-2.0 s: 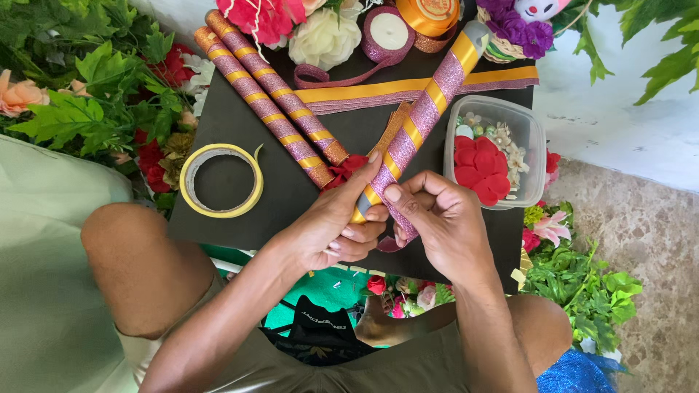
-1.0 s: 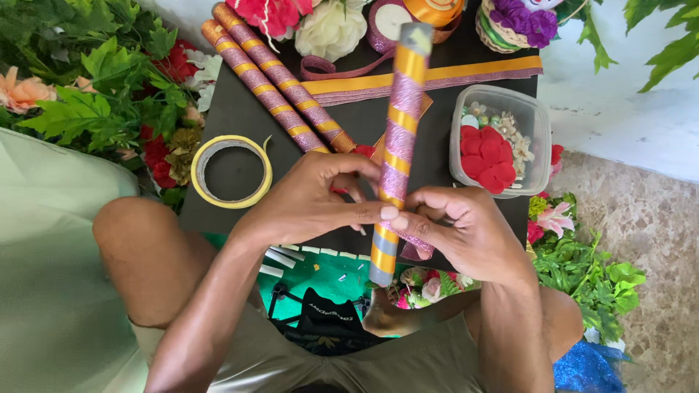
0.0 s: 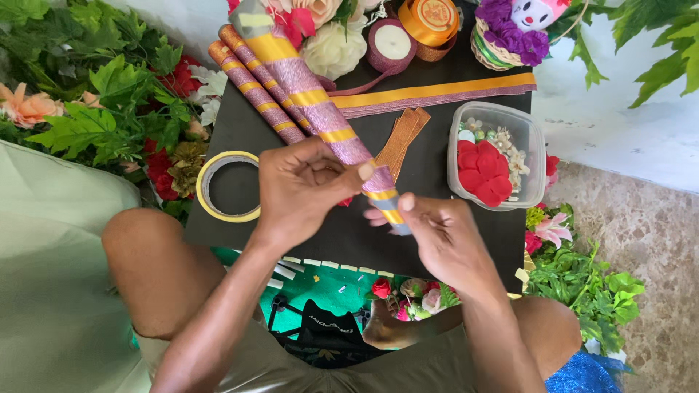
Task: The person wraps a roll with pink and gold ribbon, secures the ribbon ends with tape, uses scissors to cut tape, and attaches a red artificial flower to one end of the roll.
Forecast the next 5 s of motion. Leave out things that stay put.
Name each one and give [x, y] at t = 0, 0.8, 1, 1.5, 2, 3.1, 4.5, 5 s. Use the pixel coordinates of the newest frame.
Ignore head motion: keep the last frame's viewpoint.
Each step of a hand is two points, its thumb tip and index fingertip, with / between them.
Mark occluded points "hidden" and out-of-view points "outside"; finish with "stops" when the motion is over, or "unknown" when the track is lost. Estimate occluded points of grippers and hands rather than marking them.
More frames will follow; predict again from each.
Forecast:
roll wrapped in pink and gold ribbon: [328, 122] [349, 132] [343, 143] [333, 151] [338, 157] [337, 164] [336, 171] [340, 174]
pink glitter ribbon: [378, 181] [427, 172] [432, 174] [424, 171] [428, 170] [428, 170] [427, 169] [433, 170]
left hand: [371, 170]/[363, 160] [395, 181]/[386, 171] [389, 185]/[384, 168] [380, 168]/[383, 164] [382, 173]/[386, 166] [386, 176]/[384, 169] [387, 194]/[384, 173] [400, 208]/[392, 180]
right hand: [399, 197]/[374, 222] [393, 183]/[403, 168] [391, 185]/[402, 172] [392, 181]/[398, 166] [398, 182]/[403, 162] [398, 182]/[404, 174] [400, 183]/[404, 181] [404, 186]/[409, 182]

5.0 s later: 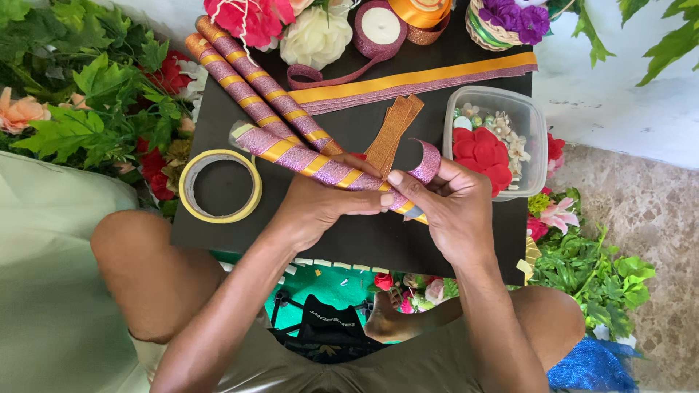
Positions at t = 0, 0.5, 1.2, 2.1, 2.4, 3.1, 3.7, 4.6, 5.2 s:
roll wrapped in pink and gold ribbon: [328, 170] [312, 171] [310, 174] [310, 171] [311, 175] [315, 168] [316, 173] [319, 176] [324, 180]
pink glitter ribbon: [426, 162] [413, 175] [424, 172] [428, 167] [429, 166] [428, 165] [432, 165] [442, 170] [446, 169]
left hand: [390, 204]/[382, 174] [376, 208]/[368, 171] [377, 211]/[372, 170] [378, 195]/[377, 166] [372, 200]/[374, 166] [384, 181]/[380, 168] [385, 198]/[382, 170] [378, 206]/[377, 171] [399, 208]/[388, 173]
right hand: [396, 180]/[401, 175] [395, 200]/[398, 185] [394, 188]/[399, 183] [399, 185]/[403, 179] [395, 185]/[400, 181] [398, 180]/[405, 179] [397, 179]/[403, 183] [403, 185]/[411, 186] [408, 183]/[415, 180]

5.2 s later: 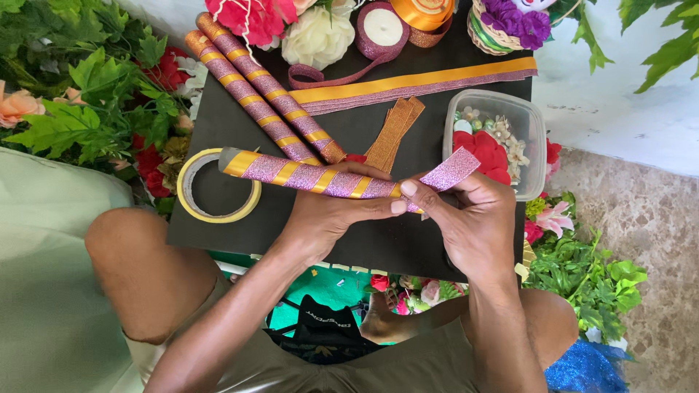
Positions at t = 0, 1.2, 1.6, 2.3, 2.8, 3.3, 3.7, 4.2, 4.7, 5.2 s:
roll wrapped in pink and gold ribbon: [324, 181] [319, 181] [318, 185] [324, 174] [321, 176] [319, 183] [315, 179] [309, 182] [306, 183] [310, 174]
pink glitter ribbon: [447, 172] [441, 182] [437, 183] [445, 179] [436, 179] [437, 181] [424, 184] [427, 180] [425, 179] [435, 178]
left hand: [399, 211]/[389, 175] [385, 223]/[381, 185] [383, 226]/[382, 185] [395, 191]/[388, 181] [390, 206]/[388, 183] [392, 214]/[380, 183] [388, 213]/[374, 184] [385, 218]/[373, 184] [379, 218]/[372, 184] [389, 196]/[385, 175]
right hand: [409, 186]/[415, 183] [406, 191]/[408, 189] [404, 200]/[407, 197] [407, 188]/[411, 185] [408, 187]/[410, 189] [408, 191]/[414, 191] [419, 180]/[408, 186] [410, 192]/[411, 191] [402, 192]/[410, 193] [410, 191]/[420, 189]

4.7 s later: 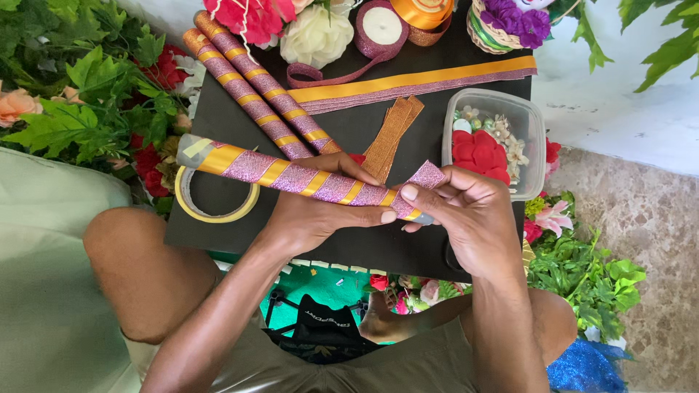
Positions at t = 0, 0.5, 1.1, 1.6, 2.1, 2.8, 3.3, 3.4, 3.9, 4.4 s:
roll wrapped in pink and gold ribbon: [306, 182] [309, 174] [305, 168] [304, 170] [302, 173] [309, 178] [302, 178] [300, 179] [295, 188] [287, 189]
pink glitter ribbon: [425, 178] [435, 178] [423, 176] [420, 176] [419, 179] [423, 181] [407, 200] [406, 203] hidden hidden
left hand: [379, 217]/[372, 183] [389, 195]/[385, 174] [390, 188]/[382, 172] [384, 197]/[381, 172] [383, 203]/[381, 172] [402, 209]/[392, 180] [389, 216]/[380, 178] [389, 217]/[382, 178] [382, 225]/[382, 185] [375, 227]/[379, 185]
right hand: [402, 191]/[409, 192] [410, 190]/[420, 188] [407, 189]/[414, 185] [406, 185]/[413, 184] [408, 183]/[412, 186] [411, 187]/[417, 190] [408, 186]/[411, 187] [406, 185]/[408, 185] [401, 191]/[407, 192] [397, 200]/[389, 193]

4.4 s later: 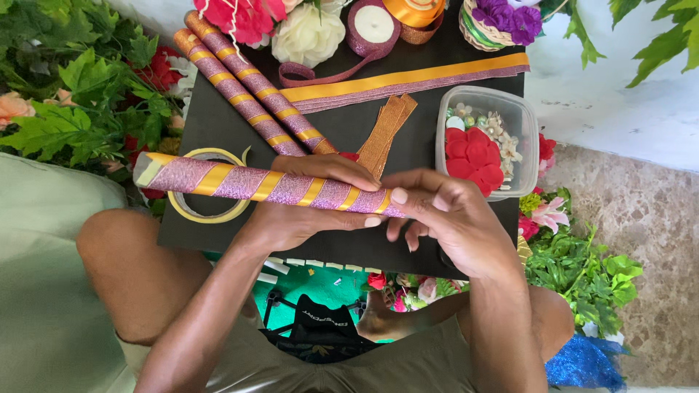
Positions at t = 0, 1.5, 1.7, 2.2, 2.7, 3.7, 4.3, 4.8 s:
roll wrapped in pink and gold ribbon: [280, 188] [287, 202] [289, 204] [290, 204] [271, 193] [272, 197] [267, 195] [266, 195]
small piece of tape: hidden hidden hidden hidden [389, 274] [391, 254] [371, 191] [370, 192]
left hand: [369, 224]/[372, 183] [360, 228]/[364, 198] [362, 229]/[367, 207] [364, 222]/[370, 209] [347, 199]/[348, 174] [350, 205]/[350, 186] [341, 199]/[331, 204] [343, 203]/[334, 196]
right hand: [390, 198]/[382, 191] [373, 224]/[371, 199] [373, 226]/[371, 202] [372, 217]/[369, 203] [387, 274]/[387, 291] [398, 262]/[400, 259] [369, 200]/[375, 198] [362, 203]/[372, 200]

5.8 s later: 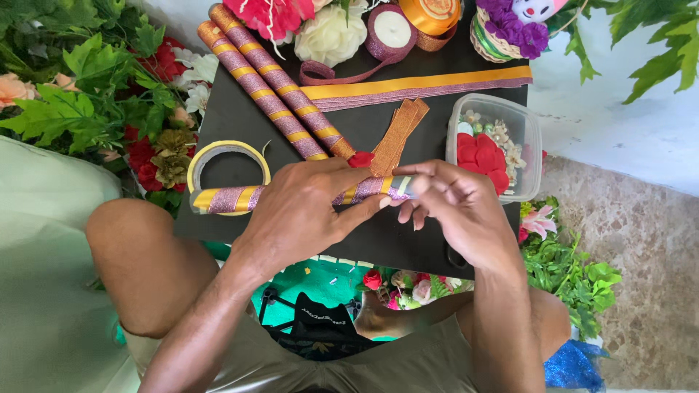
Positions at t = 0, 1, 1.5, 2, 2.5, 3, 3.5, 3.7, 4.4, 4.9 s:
roll wrapped in pink and gold ribbon: [307, 194] [367, 221] [305, 176] [317, 200] [324, 207] [323, 208] [317, 218] [320, 216] [303, 217] [292, 218]
orange glitter ribbon strip: [399, 135] [399, 135] [398, 138] [405, 127] [421, 127] [415, 216] [406, 212] [406, 212] [398, 209] [393, 208]
left hand: [381, 199]/[377, 170] [389, 166]/[419, 184] [309, 113]/[338, 122] [337, 124]/[358, 153] [352, 145]/[375, 165] [392, 191]/[380, 210] [388, 198]/[384, 217] [389, 195]/[371, 220] [387, 195]/[348, 219] [389, 219]/[355, 223]
right hand: [412, 185]/[392, 179] [467, 176]/[443, 155] [402, 108]/[428, 122] [409, 117]/[419, 120] [413, 121]/[436, 112] [419, 197]/[424, 182] [408, 196]/[423, 182] [409, 194]/[423, 182] [403, 207]/[422, 185] [397, 213]/[395, 183]

